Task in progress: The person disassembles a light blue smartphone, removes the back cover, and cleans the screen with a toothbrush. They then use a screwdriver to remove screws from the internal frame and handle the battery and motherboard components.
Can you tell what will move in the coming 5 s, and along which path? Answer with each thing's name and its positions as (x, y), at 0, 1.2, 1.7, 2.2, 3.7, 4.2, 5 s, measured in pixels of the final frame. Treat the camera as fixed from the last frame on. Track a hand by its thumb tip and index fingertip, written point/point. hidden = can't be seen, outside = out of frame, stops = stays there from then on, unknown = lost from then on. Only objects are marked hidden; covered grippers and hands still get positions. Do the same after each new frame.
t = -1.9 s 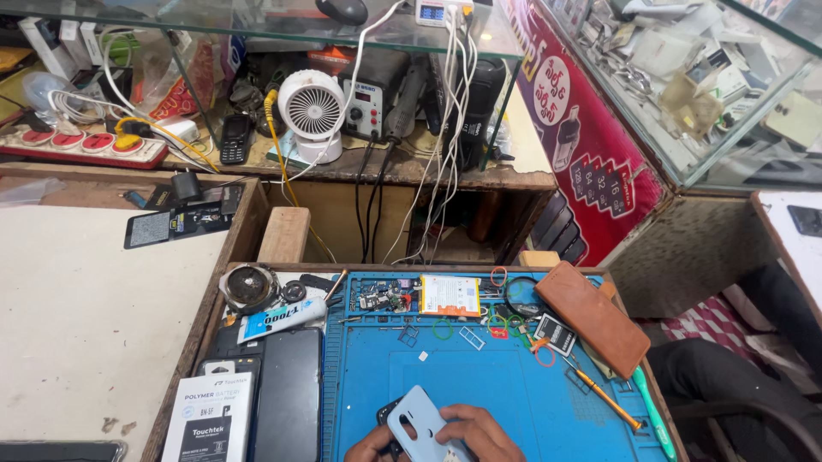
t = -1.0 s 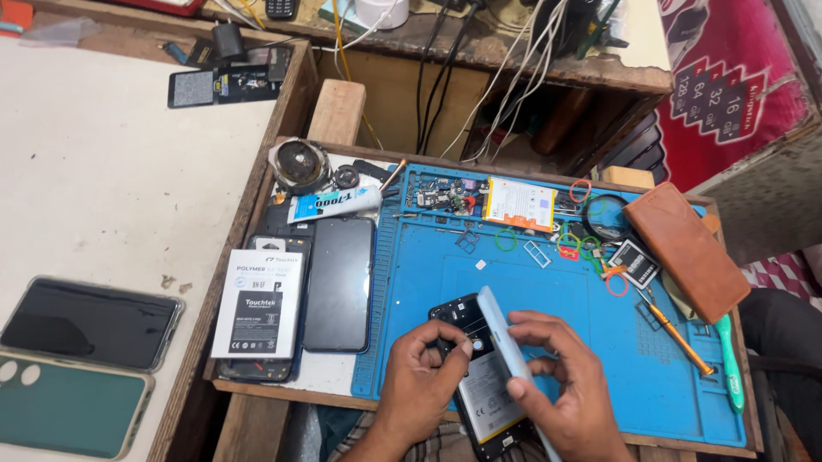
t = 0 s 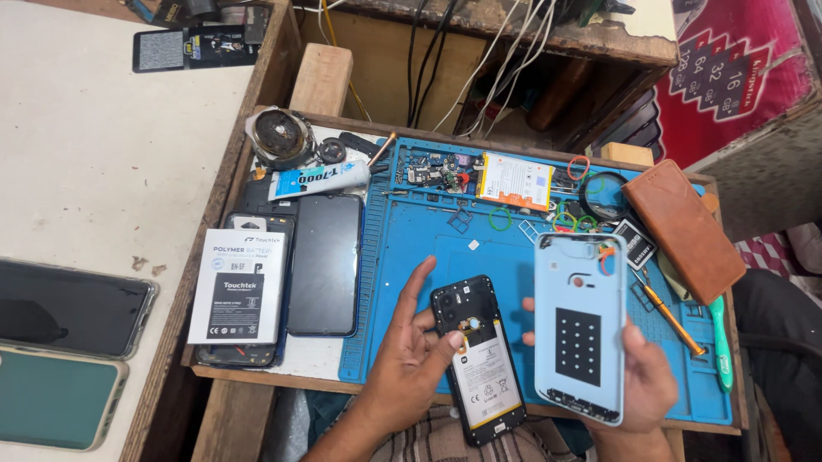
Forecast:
light blue phone back cover: (579, 327) (598, 361) (603, 358) (605, 362) (564, 345) (585, 347) (631, 332)
black smartphone body with exposed battery: (478, 359) (455, 322) (463, 316) (478, 304) hidden (463, 306) (463, 306)
thin adhesive strip: hidden hidden hidden hidden (550, 295) (504, 342) hidden
left hand: (460, 335)/(427, 260) (467, 294)/(472, 246) (481, 324)/(495, 245) (505, 343)/(509, 244) (524, 332)/(528, 327) (480, 381)/(480, 361) (327, 372)/(316, 392)
right hand: (634, 328)/(576, 268) (620, 364)/(607, 316) (625, 367)/(616, 312) (618, 363)/(621, 311) (579, 344)/(577, 285) (605, 348)/(604, 290) (658, 335)/(669, 286)

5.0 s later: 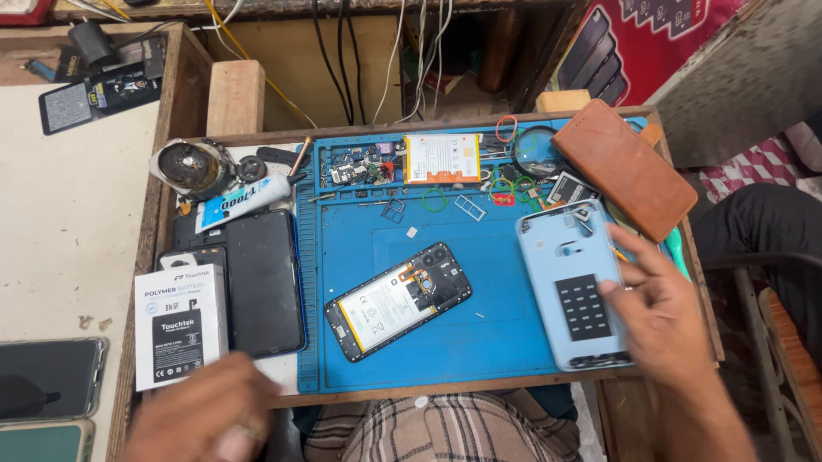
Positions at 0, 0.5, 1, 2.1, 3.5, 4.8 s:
light blue phone back cover: (575, 286) (593, 348) (588, 333) (575, 306) (573, 300) (573, 300)
black smartphone body with exposed battery: (398, 300) (398, 300) (398, 300) (398, 300) (398, 300) (368, 296)
left hand: (246, 405)/(248, 424) (144, 406)/(157, 385) outside (306, 460)/outside (491, 383)/(463, 286) (373, 337)/(331, 280)
right hand: (602, 284)/(607, 230) (605, 326)/(584, 288) (590, 310)/(566, 275) (595, 289)/(589, 262) (485, 350)/(490, 342) (477, 324)/(477, 306)

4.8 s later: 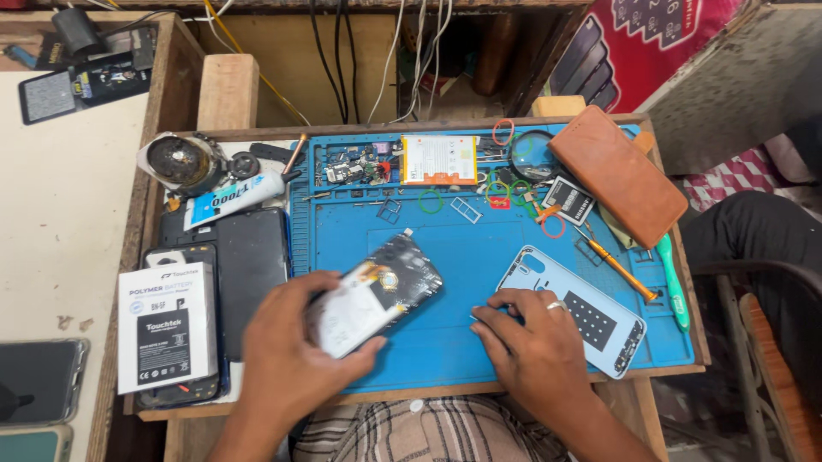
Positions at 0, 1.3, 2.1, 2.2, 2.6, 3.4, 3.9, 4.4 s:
light blue phone back cover: (573, 311) (558, 310) (395, 193) (395, 191) (403, 198) stops
black smartphone body with exposed battery: (370, 298) (398, 342) (430, 319) (429, 318) (430, 314) (452, 308) (444, 344) (447, 341)
left hand: (373, 339)/(333, 280) (390, 388)/(383, 307) (423, 362)/(429, 301) (424, 363)/(433, 297) (446, 357)/(456, 304) (421, 331)/(463, 284) (392, 314)/(459, 301) (398, 313)/(465, 296)
right hand: (476, 329)/(477, 310) (564, 350)/(584, 294) (424, 234)/(402, 169) (424, 236)/(402, 167) (502, 294)/(503, 242) (522, 317)/(542, 262) (489, 305)/(495, 264) (493, 304)/(499, 264)

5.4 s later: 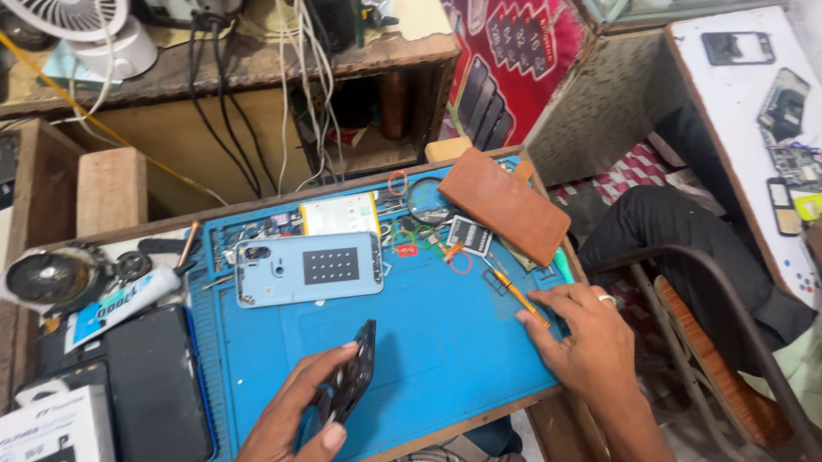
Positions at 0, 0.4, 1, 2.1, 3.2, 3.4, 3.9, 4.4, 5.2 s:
black smartphone body with exposed battery: (349, 385) (350, 388) (343, 392) (366, 411) (361, 405) (361, 405) (363, 402) (358, 403) (323, 386)
green and white toothbrush: (564, 268) (574, 278) (618, 374) (409, 404) (402, 403) (401, 404) (403, 402) (395, 406) (409, 402)
brown leather flip case: (505, 207) (505, 207) (521, 238) (522, 252) stops
orange precision screwdriver: (519, 294) (512, 314) stops
left hand: (338, 417)/(345, 349) (308, 385)/(353, 323) (294, 368)/(347, 320) (314, 403)/(365, 331) (312, 398)/(360, 331) (312, 401)/(358, 331) (314, 397)/(359, 330) (307, 400)/(353, 329) (296, 367)/(331, 317)
right hand: (526, 318)/(536, 301) (568, 289)/(578, 257) (586, 351)/(553, 328) (401, 391)/(383, 341) (388, 395)/(376, 344) (389, 397)/(375, 344) (386, 394)/(374, 340) (384, 395)/(374, 345) (371, 387)/(351, 337)

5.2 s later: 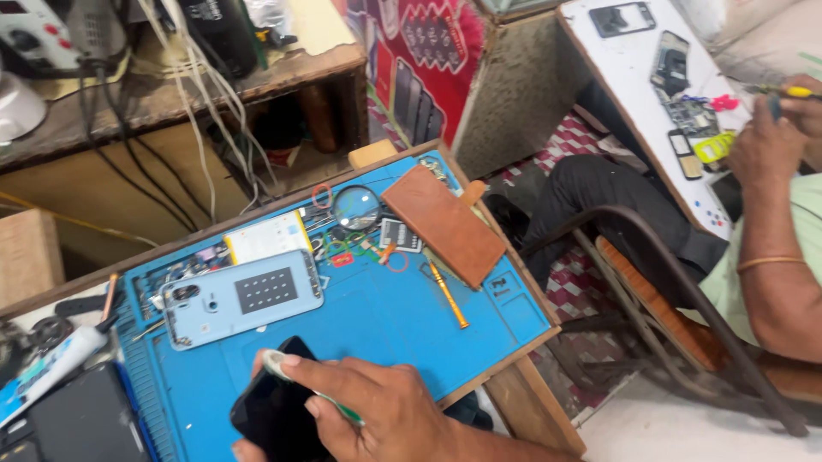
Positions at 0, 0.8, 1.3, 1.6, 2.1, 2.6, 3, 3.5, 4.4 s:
black smartphone body with exposed battery: (283, 413) (323, 433) (329, 458) outside outside outside stops
green and white toothbrush: (349, 413) (377, 394) (393, 406) (397, 424) (379, 431) (387, 434) (384, 446) (385, 450) outside
left hand: (248, 401)/(284, 342) (262, 441)/(305, 354) outside/(313, 379) outside/(318, 388) outside/(323, 394) outside/(312, 390) outside/(315, 393) outside/(315, 394) outside/(310, 395)
right hand: (314, 406)/(283, 361) (364, 397)/(344, 357) (374, 402)/(343, 373) (364, 412)/(349, 386) (345, 424)/(322, 402) (349, 425)/(336, 400) (345, 436)/(332, 414) (348, 441)/(330, 419) (345, 453)/(325, 431)

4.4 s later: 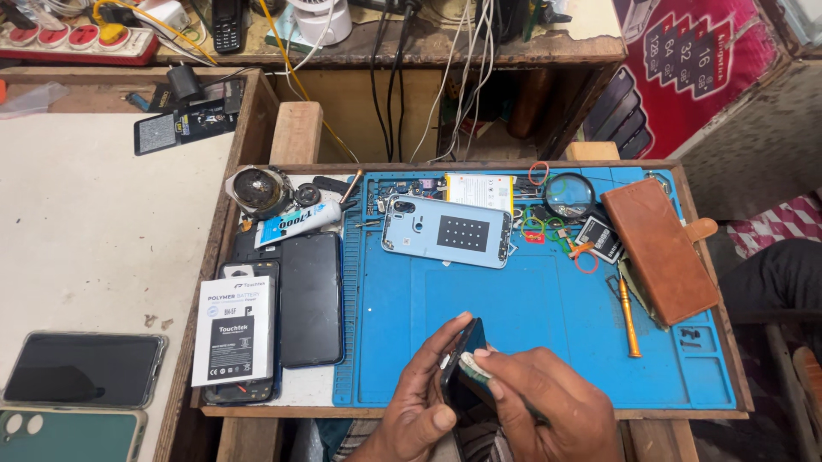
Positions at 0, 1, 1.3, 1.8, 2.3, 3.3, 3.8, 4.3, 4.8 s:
black smartphone body with exposed battery: (467, 391) (465, 390) (465, 390) (465, 391) (465, 391) (454, 400) (458, 403) (459, 406) (425, 320)
green and white toothbrush: (527, 408) (527, 407) (527, 406) (523, 407) (533, 378) (562, 343) (561, 340) (572, 342) (689, 318)
left hand: (448, 410)/(464, 322) (451, 412)/(461, 321) (451, 408)/(461, 321) (447, 412)/(460, 322) (441, 411)/(461, 318) (409, 347)/(483, 323) (420, 349)/(494, 360) (418, 351)/(493, 348) (471, 354)/(480, 271)
right hand: (495, 380)/(486, 353) (492, 384)/(485, 353) (492, 382)/(485, 353) (489, 381)/(481, 353) (506, 357)/(502, 330) (490, 351)/(487, 329) (483, 348)/(476, 332) (501, 355)/(492, 337) (649, 289)/(652, 271)

